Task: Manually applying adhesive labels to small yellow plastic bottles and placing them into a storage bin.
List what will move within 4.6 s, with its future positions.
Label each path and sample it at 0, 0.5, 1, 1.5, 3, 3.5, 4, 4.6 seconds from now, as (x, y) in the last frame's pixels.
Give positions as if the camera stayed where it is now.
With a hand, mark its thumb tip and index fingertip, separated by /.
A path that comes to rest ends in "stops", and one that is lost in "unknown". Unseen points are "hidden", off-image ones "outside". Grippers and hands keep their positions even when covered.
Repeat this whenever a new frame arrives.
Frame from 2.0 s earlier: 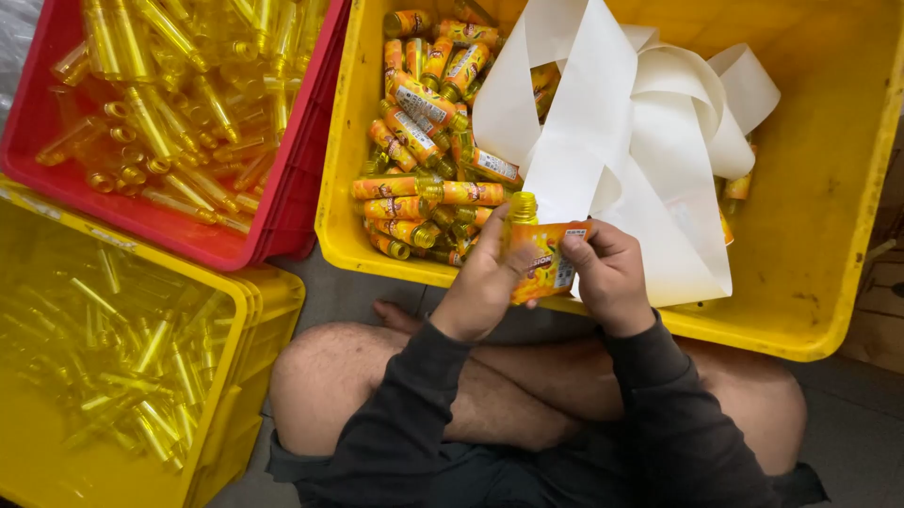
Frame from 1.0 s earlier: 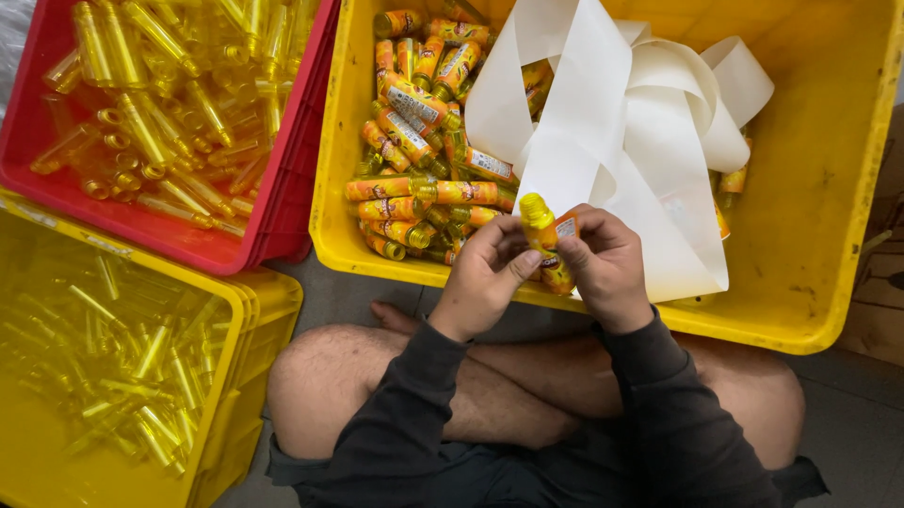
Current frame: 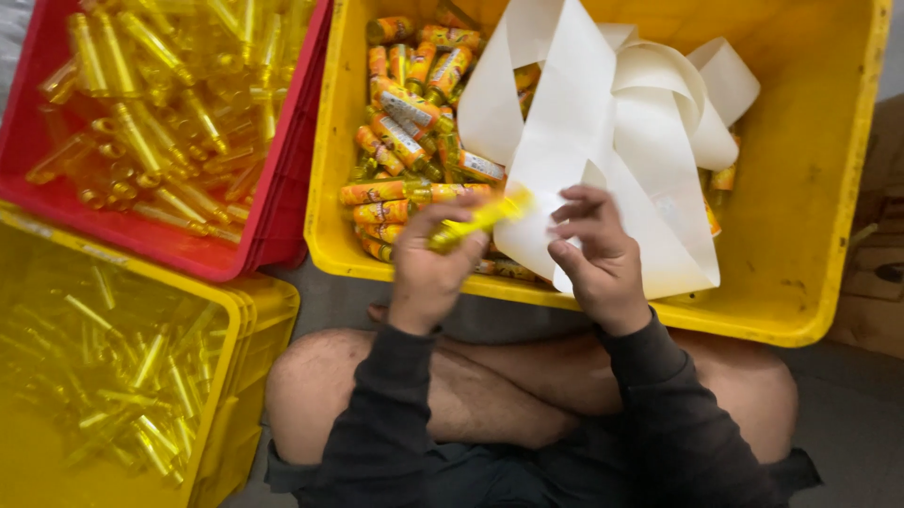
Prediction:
yellow plastic bottle: (480, 219) (437, 152) stops
white label backing strip: (600, 148) (611, 145) (620, 143) (611, 141) (618, 126) stops
orange adhesive label: (489, 216) (440, 147) stops
orange adhesive label: hidden hidden (564, 245) (567, 206) (493, 247) (195, 209) (159, 141) (413, 205)
yellow plastic bottle: hidden hidden hidden hidden hidden hidden (124, 100) (244, 163)
left hand: (486, 237)/(471, 220) (554, 273)/(495, 172) (559, 277)/(547, 235) (535, 255)/(540, 221) (460, 258)/(420, 189) (177, 253)/(110, 216) (150, 118)/(112, 100) (263, 206)/(244, 160)
right hand: (547, 243)/(546, 232) (568, 242)/(597, 187) (596, 247)/(634, 190) (546, 248)/(547, 225) (503, 296)/(549, 254) (190, 203)/(207, 220) (158, 141)/(155, 133) (420, 238)/(426, 215)

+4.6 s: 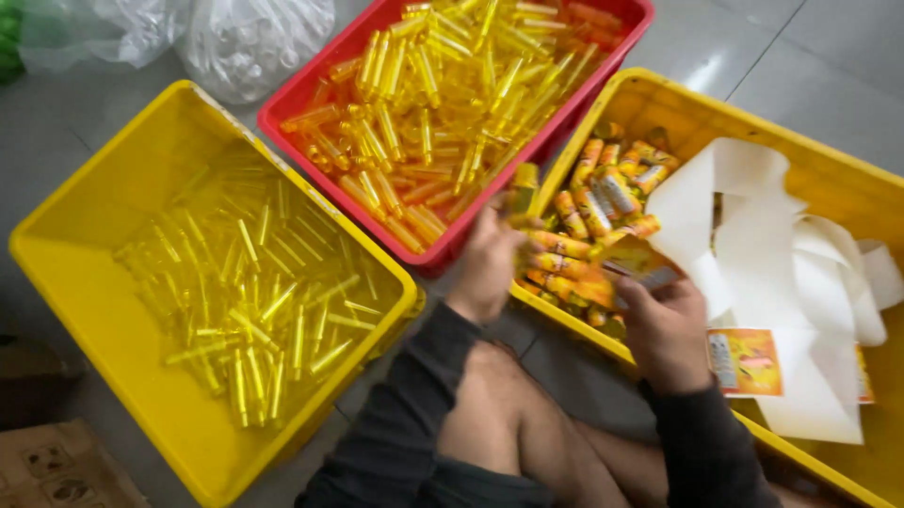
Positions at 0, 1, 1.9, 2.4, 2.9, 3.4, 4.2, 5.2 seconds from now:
orange adhesive label: (629, 268) (761, 332) (744, 342) (737, 344) (738, 342) (740, 343) (744, 339) (752, 347)
yellow plastic bottle: (518, 198) (701, 297) (715, 307) (716, 313) (720, 318) (725, 318) (725, 324) (741, 341)
left hand: (520, 232)/(513, 196) (708, 312)/(714, 287) (712, 298)/(737, 294) (702, 296)/(735, 297) (706, 297)/(739, 298) (715, 300)/(744, 299) (754, 367)/(748, 301) (739, 303)/(769, 313)
right hand: (629, 296)/(635, 280) (782, 333)/(782, 320) (752, 336)/(750, 330) (745, 337)/(743, 332) (743, 339)/(741, 330) (742, 339)/(741, 332) (776, 330)/(757, 341) (775, 328)/(761, 345)

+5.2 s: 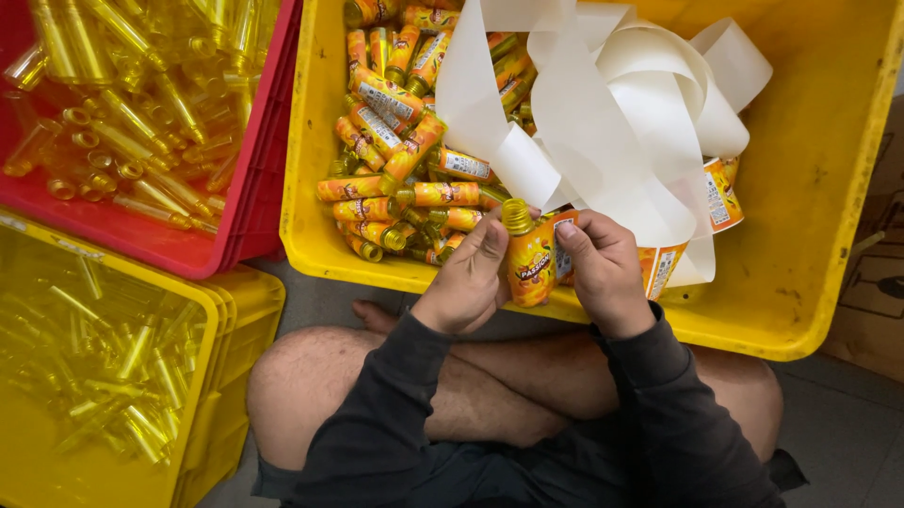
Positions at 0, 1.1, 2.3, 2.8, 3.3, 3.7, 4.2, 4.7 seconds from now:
orange adhesive label: (538, 258) (542, 247) (455, 198) stops
yellow plastic bottle: (525, 254) (529, 243) (448, 197) stops
orange adhesive label: hidden hidden (593, 224) (583, 209) (595, 209) (557, 237) (848, 255) (296, 228)
left hand: (487, 221)/(541, 216) (527, 257)/(524, 214) (562, 280)/(574, 208) (550, 240)/(540, 214) (556, 262)/(562, 251) (558, 273)/(567, 262) (512, 247)/(498, 191) (272, 271)/(216, 195)
right hand: (567, 224)/(559, 247) (526, 251)/(538, 219) (563, 239)/(558, 240) (602, 239)/(661, 179) (573, 244)/(570, 229) (574, 256)/(571, 249) (813, 310)/(838, 261) (341, 248)/(327, 225)

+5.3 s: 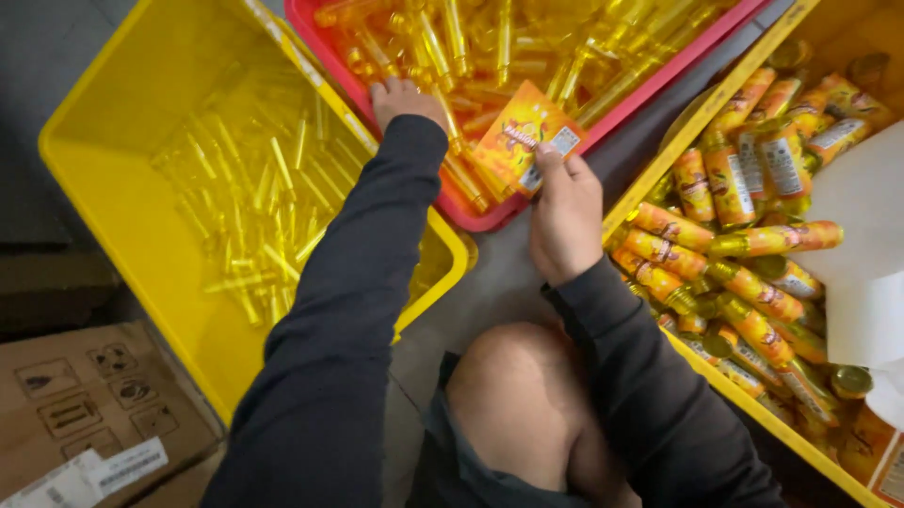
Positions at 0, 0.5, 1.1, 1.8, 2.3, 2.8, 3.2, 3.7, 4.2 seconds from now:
orange adhesive label: (528, 138) (613, 178) outside (889, 410) (861, 410) (873, 417) stops
yellow plastic bottle: hidden hidden hidden (819, 337) (835, 359) (866, 377) (859, 381) (876, 388) (856, 387)
left hand: (430, 108)/(415, 107) (414, 106)/(400, 103) (417, 122)/(399, 113) (834, 369)/(824, 327) (858, 367)/(871, 334) (879, 379)/(896, 353) (868, 375)/(891, 355) (902, 399)/outside (900, 466)/outside
right hand: (551, 151)/(529, 146) (638, 193)/(616, 178) outside outside (903, 413)/(880, 409) outside/(884, 409) outside/(884, 407) outside/(883, 409) outside/(896, 422)

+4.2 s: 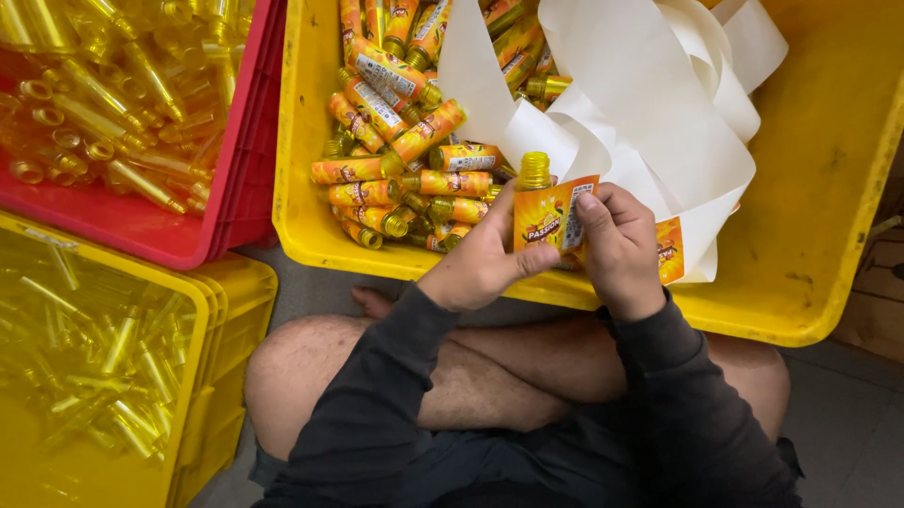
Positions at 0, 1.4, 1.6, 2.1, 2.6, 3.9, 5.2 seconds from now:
white label backing strip: (629, 113) (629, 113) (629, 113) (629, 113) (629, 113) (613, 111) (600, 100)
orange adhesive label: (555, 219) (557, 240) (552, 237) (553, 227) (426, 114) (442, 130) (442, 130)
yellow plastic bottle: (534, 205) (549, 229) (546, 230) (539, 223) (420, 121) (434, 132) (434, 132)
orange adhesive label: hidden hidden hidden hidden (634, 251) (600, 189) (733, 224)
left hand: (549, 259)/(548, 173) (561, 271)/(560, 204) (550, 264)/(552, 202) (543, 233)/(543, 201) (428, 164)/(391, 103) (568, 237)/(556, 169) (517, 207)/(511, 152)
right hand: (592, 196)/(577, 219) (584, 204)/(578, 233) (575, 211)/(569, 234) (538, 237)/(548, 191) (662, 215)/(675, 165) (582, 218)/(603, 196) (715, 236)/(779, 208)

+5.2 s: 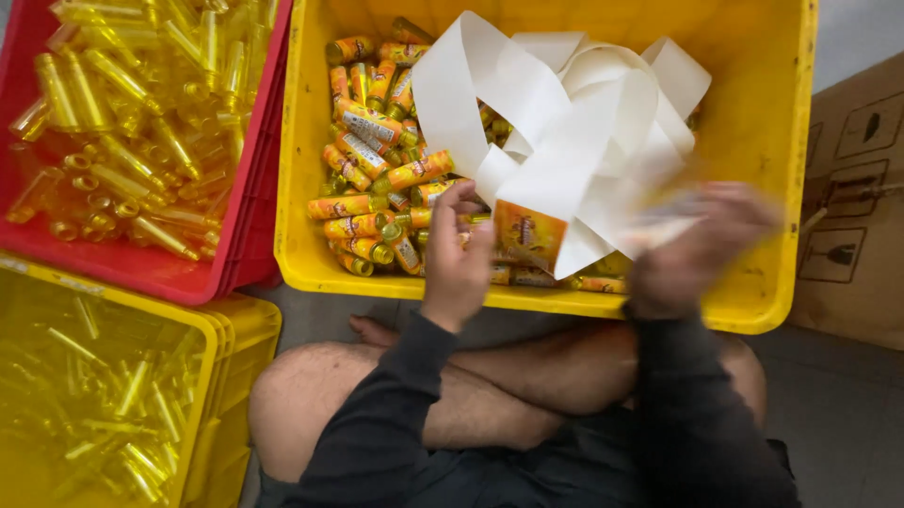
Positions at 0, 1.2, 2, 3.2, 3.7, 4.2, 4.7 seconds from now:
white label backing strip: (565, 134) (586, 157) stops
orange adhesive label: (671, 219) (173, 132) (383, 178) (541, 218) (521, 236) (518, 241) (514, 242)
yellow plastic bottle: hidden (184, 151) (216, 167) (436, 208) (456, 218) (465, 223) (468, 226)
left hand: (485, 227)/(475, 183) (209, 177)/(204, 159) (235, 212)/(196, 200) (440, 214)/(441, 192) (447, 218)/(453, 188) (454, 226)/(458, 190) (456, 226)/(466, 192)
right hand: (648, 228)/(698, 199) (175, 154)/(171, 150) (376, 201)/(373, 190) (545, 219)/(534, 217) (521, 228)/(516, 239) (512, 240)/(510, 240) (511, 236)/(506, 240)

